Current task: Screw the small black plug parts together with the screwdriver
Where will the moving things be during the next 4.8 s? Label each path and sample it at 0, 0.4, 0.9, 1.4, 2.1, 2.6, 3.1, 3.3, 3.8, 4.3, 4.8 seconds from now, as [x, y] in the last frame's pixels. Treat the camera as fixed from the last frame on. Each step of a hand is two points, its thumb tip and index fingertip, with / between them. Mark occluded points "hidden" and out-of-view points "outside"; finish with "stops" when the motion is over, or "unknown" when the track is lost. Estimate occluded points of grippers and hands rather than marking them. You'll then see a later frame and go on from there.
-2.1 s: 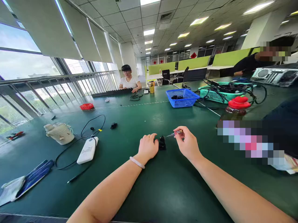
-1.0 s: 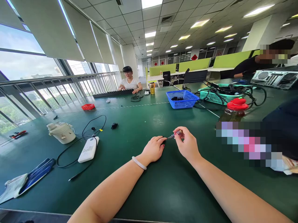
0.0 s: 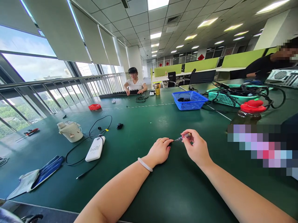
black plug body: [170, 144] [171, 145] [170, 141] [149, 140] [123, 129] [122, 131] [121, 136] stops
left hand: [169, 146]/[173, 141] [169, 147]/[174, 144] [168, 146]/[173, 144] [143, 144]/[151, 143] [122, 133]/[125, 131] [122, 134]/[125, 132] [117, 128]/[114, 131] [118, 129]/[114, 128] [119, 130]/[118, 127] [119, 132]/[120, 129] [119, 133]/[119, 132]

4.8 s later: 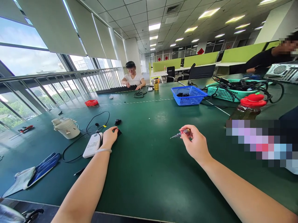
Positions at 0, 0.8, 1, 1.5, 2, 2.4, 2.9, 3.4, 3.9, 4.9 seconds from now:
left hand: [117, 129]/[117, 128] [113, 126]/[114, 124] [113, 127]/[115, 125] [114, 130]/[117, 124] [115, 132]/[120, 126] [115, 132]/[121, 128] [115, 134]/[120, 127] [113, 133]/[119, 126] [114, 136]/[120, 129] [112, 139]/[110, 139]

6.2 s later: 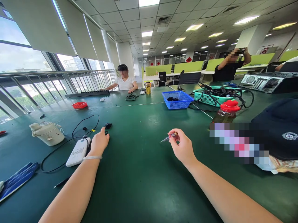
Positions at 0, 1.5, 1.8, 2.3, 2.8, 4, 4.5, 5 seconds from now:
small screwdriver: [168, 138] [171, 134] [172, 137] [167, 142] [156, 153] [159, 147] [165, 138] [164, 139]
black plug body: [107, 134] [147, 139] [158, 143] [158, 143] [155, 143] [154, 141] stops
left hand: [108, 134]/[104, 128] [146, 141]/[148, 128] [159, 146]/[159, 134] [159, 146]/[160, 140] [157, 147]/[160, 141] [155, 143]/[158, 138] stops
right hand: [171, 136]/[170, 135] [174, 134]/[174, 133] [175, 136]/[174, 135] [166, 141]/[164, 141] [158, 157]/[152, 160] [161, 147]/[152, 145] [169, 138]/[164, 134] [167, 139]/[162, 136]

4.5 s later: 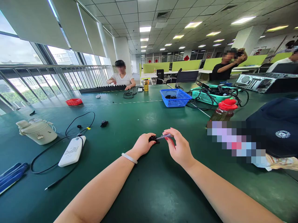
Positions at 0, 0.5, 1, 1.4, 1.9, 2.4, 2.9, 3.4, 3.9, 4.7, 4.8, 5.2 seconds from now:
small screwdriver: [164, 136] [163, 137] [163, 137] [161, 142] [159, 146] [157, 152] stops
right hand: [168, 137]/[163, 132] [166, 138]/[161, 134] [166, 138]/[160, 135] [162, 141]/[156, 142] [161, 146]/[156, 149] [158, 158]/[156, 163] [156, 165]/[155, 167] [159, 161]/[157, 164] [159, 161]/[158, 164] [159, 163]/[157, 166] stops

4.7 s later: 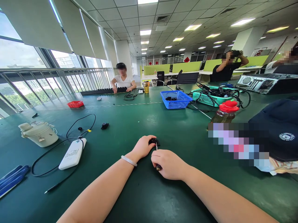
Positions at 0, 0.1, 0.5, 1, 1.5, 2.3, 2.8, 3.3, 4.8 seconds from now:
small screwdriver: [157, 155] [157, 156] [157, 155] [156, 156] [167, 139] [164, 144] [157, 154] [155, 157] [162, 147]
right hand: [159, 166]/[157, 169] [159, 166]/[157, 169] [159, 164]/[155, 168] [156, 168]/[152, 171] [168, 138]/[168, 140] [164, 143]/[163, 146] [157, 155]/[156, 160] [156, 164]/[153, 168] [159, 147]/[157, 150]

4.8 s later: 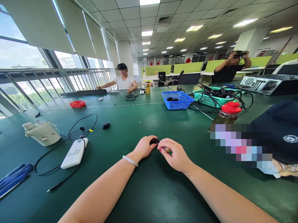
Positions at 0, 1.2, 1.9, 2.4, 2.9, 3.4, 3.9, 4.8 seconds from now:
small screwdriver: [163, 147] [164, 148] [164, 149] [161, 152] [157, 158] [164, 146] [167, 144] [168, 143]
right hand: [161, 148]/[158, 150] [161, 148]/[159, 151] [160, 148]/[158, 152] [158, 154]/[155, 156] [158, 164]/[152, 166] [162, 146]/[159, 148] [164, 140]/[165, 148] [168, 138]/[165, 145]

